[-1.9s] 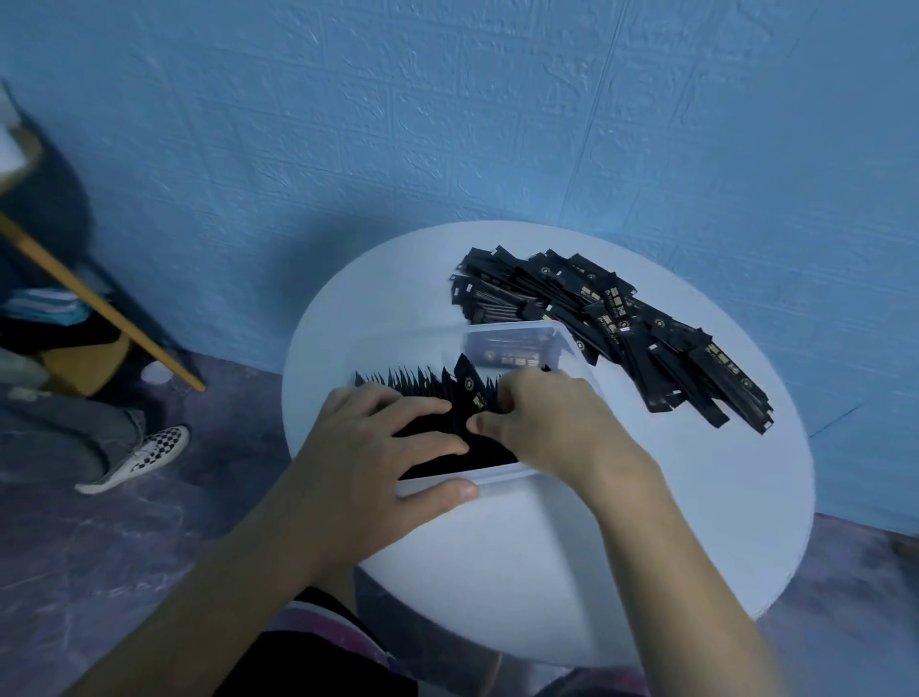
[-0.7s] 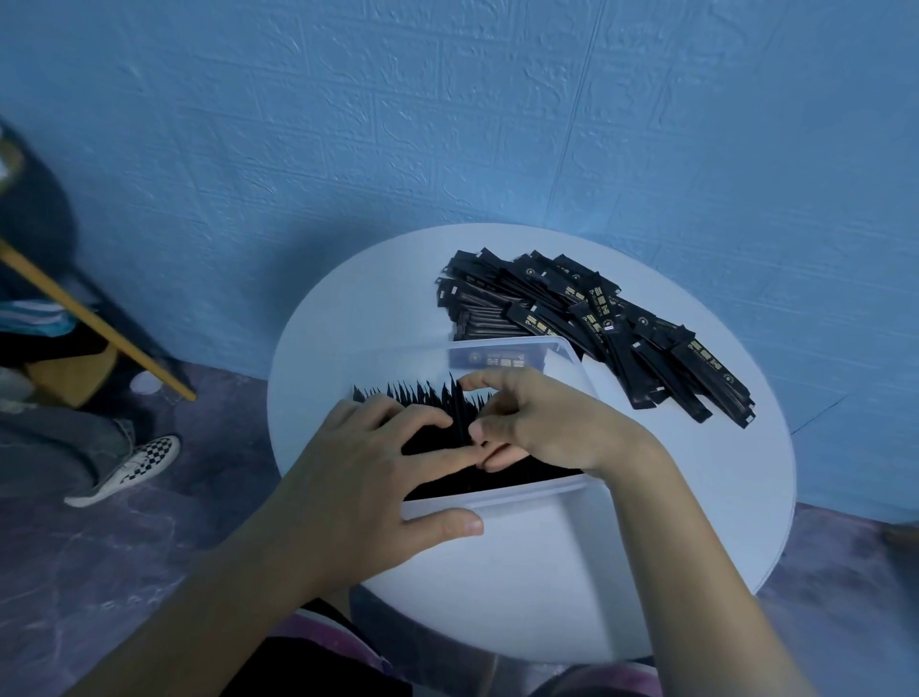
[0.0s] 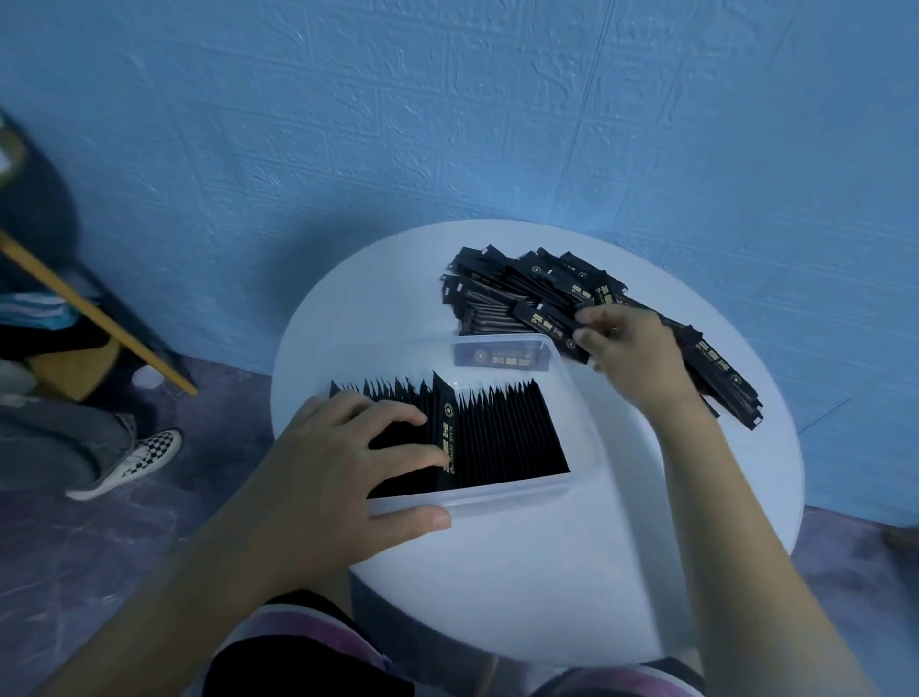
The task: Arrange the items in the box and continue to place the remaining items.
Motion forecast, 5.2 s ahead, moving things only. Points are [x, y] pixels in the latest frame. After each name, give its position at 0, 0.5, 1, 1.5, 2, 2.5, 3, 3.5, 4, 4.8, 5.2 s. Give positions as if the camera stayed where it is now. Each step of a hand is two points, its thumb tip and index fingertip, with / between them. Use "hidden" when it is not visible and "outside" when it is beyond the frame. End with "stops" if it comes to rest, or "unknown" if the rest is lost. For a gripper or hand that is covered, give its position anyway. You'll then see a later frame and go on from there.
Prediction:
bunch of black sachets: [550, 326] [555, 333] [561, 340] [561, 342] [488, 385] [451, 410] [446, 408] [449, 414] hidden hidden hidden
left hand: [443, 508]/[441, 463] [442, 511]/[441, 461] [443, 509]/[441, 460] [444, 508]/[442, 463] [450, 506]/[445, 459] [450, 504]/[448, 443] [447, 507]/[450, 462] [460, 515]/[467, 435] [447, 507]/[445, 454] [435, 510]/[435, 457] [445, 506]/[443, 452]
right hand: [578, 331]/[574, 319] [557, 346]/[562, 330] [547, 353]/[554, 347] [564, 353]/[583, 354] [475, 404]/[518, 407] [457, 418]/[456, 381] [446, 423]/[429, 362] [472, 425]/[453, 382] [506, 349]/[484, 349] [573, 376]/[578, 367] [578, 384]/[573, 367]

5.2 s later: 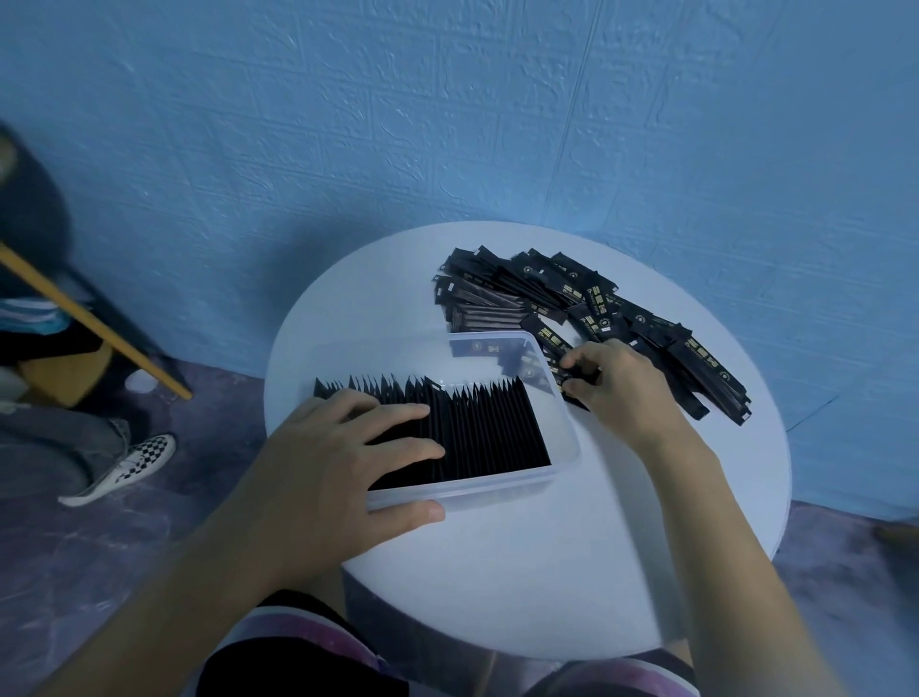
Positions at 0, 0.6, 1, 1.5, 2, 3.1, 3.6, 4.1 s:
bunch of black sachets: [554, 355] [565, 357] [576, 371] [458, 393] [454, 400] [446, 398] [449, 405] [453, 406]
left hand: [437, 502]/[435, 450] [445, 492]/[440, 445] [445, 492]/[440, 445] [444, 492]/[440, 443] [445, 492]/[441, 440] [446, 492]/[441, 434] [446, 491]/[450, 445] [457, 491]/[460, 433]
right hand: [569, 382]/[564, 365] [573, 395]/[566, 386] [592, 379]/[591, 388] [471, 395]/[488, 406] [452, 418]/[454, 365] [439, 407]/[436, 355] [449, 400]/[443, 361] [479, 411]/[453, 396]

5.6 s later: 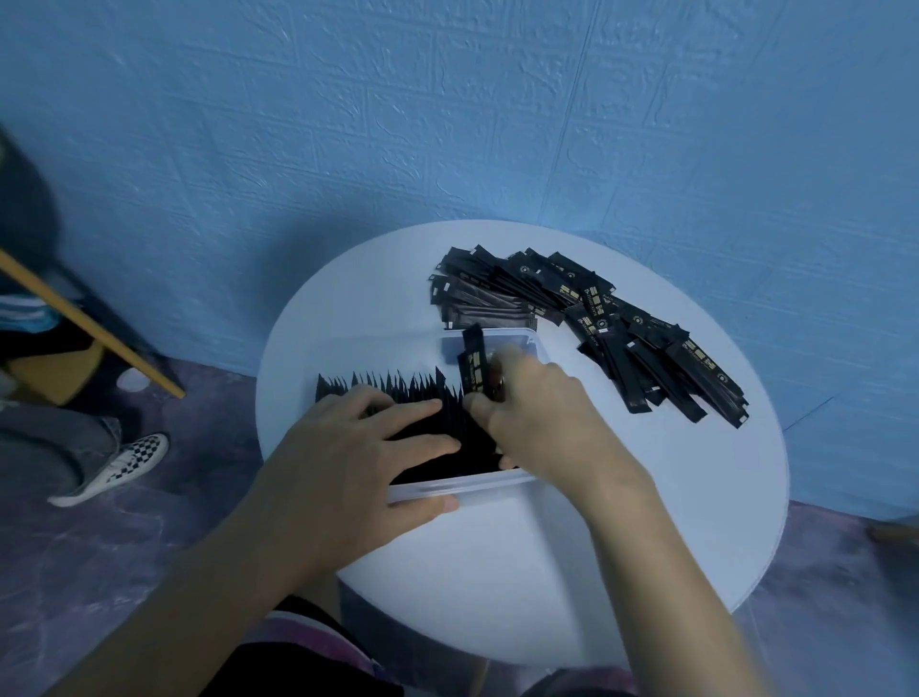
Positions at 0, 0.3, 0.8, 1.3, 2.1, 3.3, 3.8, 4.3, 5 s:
bunch of black sachets: [477, 371] [455, 391] [452, 400] [454, 407] [446, 414] hidden hidden hidden hidden
bunch of black sachets: hidden hidden hidden hidden hidden [476, 393] [468, 398] stops
right hand: [468, 392]/[482, 384] [448, 408]/[474, 409] [455, 399]/[460, 413] [463, 406]/[450, 378] [500, 351]/[476, 331] [486, 413]/[488, 397] [465, 403]/[476, 381] [463, 413]/[454, 365] [488, 403]/[460, 414]

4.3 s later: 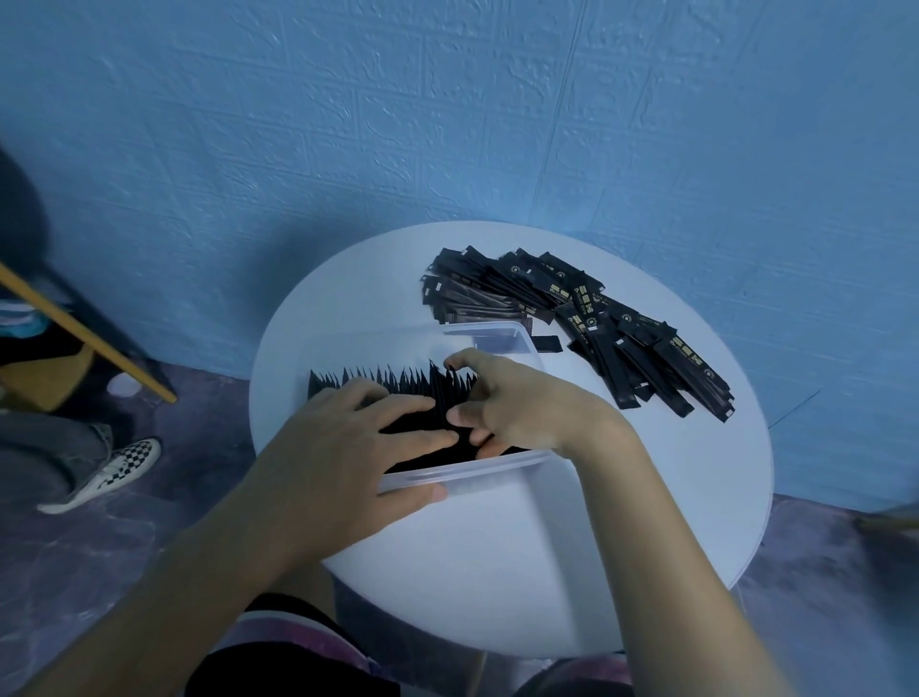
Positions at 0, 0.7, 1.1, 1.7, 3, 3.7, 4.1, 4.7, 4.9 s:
bunch of black sachets: [523, 343] [523, 343] [523, 343] [503, 345] [465, 397] [461, 403] [460, 409] [461, 416] [461, 416]
left hand: [439, 481]/[445, 431] [452, 486]/[451, 441] [444, 486]/[451, 446] [445, 489]/[452, 450] [442, 484]/[443, 450] [453, 491]/[457, 440] [454, 489]/[466, 430] [447, 490]/[460, 446] [444, 491]/[458, 447]
right hand: [456, 411]/[446, 364] [480, 400]/[453, 412] [545, 314]/[528, 305] [521, 353]/[512, 344] [463, 399]/[480, 403] [473, 401]/[470, 398] [485, 425]/[462, 390] [526, 297]/[507, 300] [509, 322]/[490, 309]

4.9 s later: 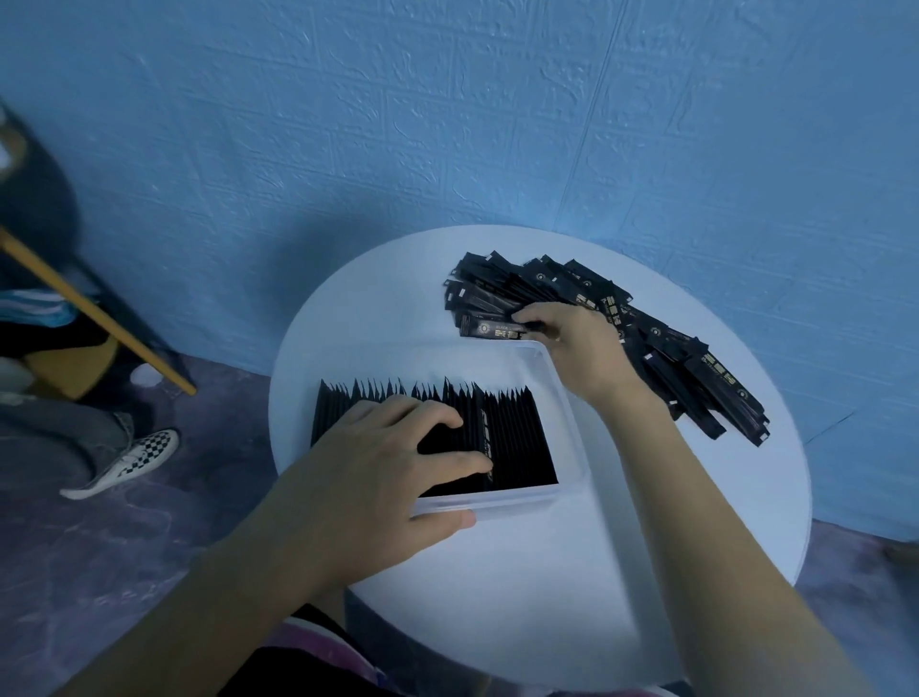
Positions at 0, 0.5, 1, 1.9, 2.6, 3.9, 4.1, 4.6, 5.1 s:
bunch of black sachets: [500, 329] [508, 347] [535, 363] [492, 413] [487, 418] [487, 425] [488, 424] [489, 423] hidden
left hand: [465, 510]/[479, 463] [470, 507]/[479, 467] [470, 509]/[476, 471] [468, 507]/[482, 457] [469, 513]/[481, 445] [503, 530]/[484, 393] [496, 531]/[483, 397] [494, 511]/[495, 442] [491, 512]/[485, 450]
right hand: [534, 333]/[515, 319] [531, 358]/[527, 354] [547, 364]/[557, 376] [519, 427]/[513, 444] [500, 416]/[483, 365] [501, 427]/[478, 377] [507, 425]/[488, 385] [520, 424]/[487, 422] [550, 322]/[533, 313]

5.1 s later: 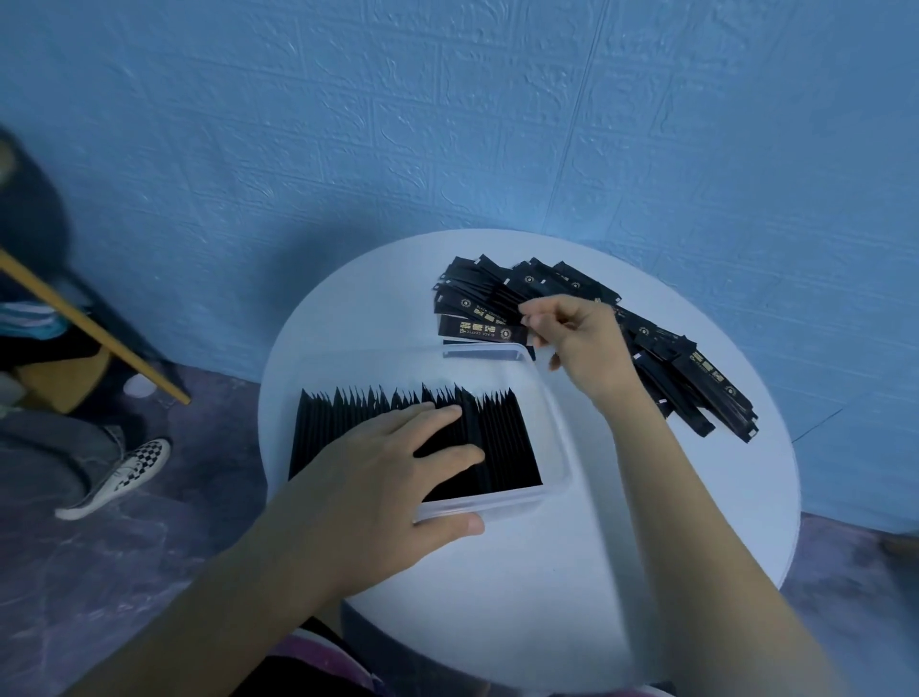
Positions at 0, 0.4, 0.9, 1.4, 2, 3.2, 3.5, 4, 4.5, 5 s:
bunch of black sachets: [482, 329] [493, 348] [566, 340] [491, 397] [481, 418] [484, 427] hidden hidden hidden hidden
left hand: [480, 515]/[474, 453] [480, 516]/[474, 452] [477, 514]/[474, 451] [478, 509]/[476, 450] [474, 508]/[468, 451] [479, 513]/[491, 445] [482, 506]/[482, 451] stops
right hand: [538, 324]/[521, 315] [514, 362]/[497, 334] [568, 356]/[586, 356] [493, 425]/[520, 420] [499, 406]/[494, 389] [501, 434]/[484, 411] [525, 358]/[506, 365] [597, 396]/[596, 377] [570, 353]/[585, 367] [574, 329]/[592, 355]

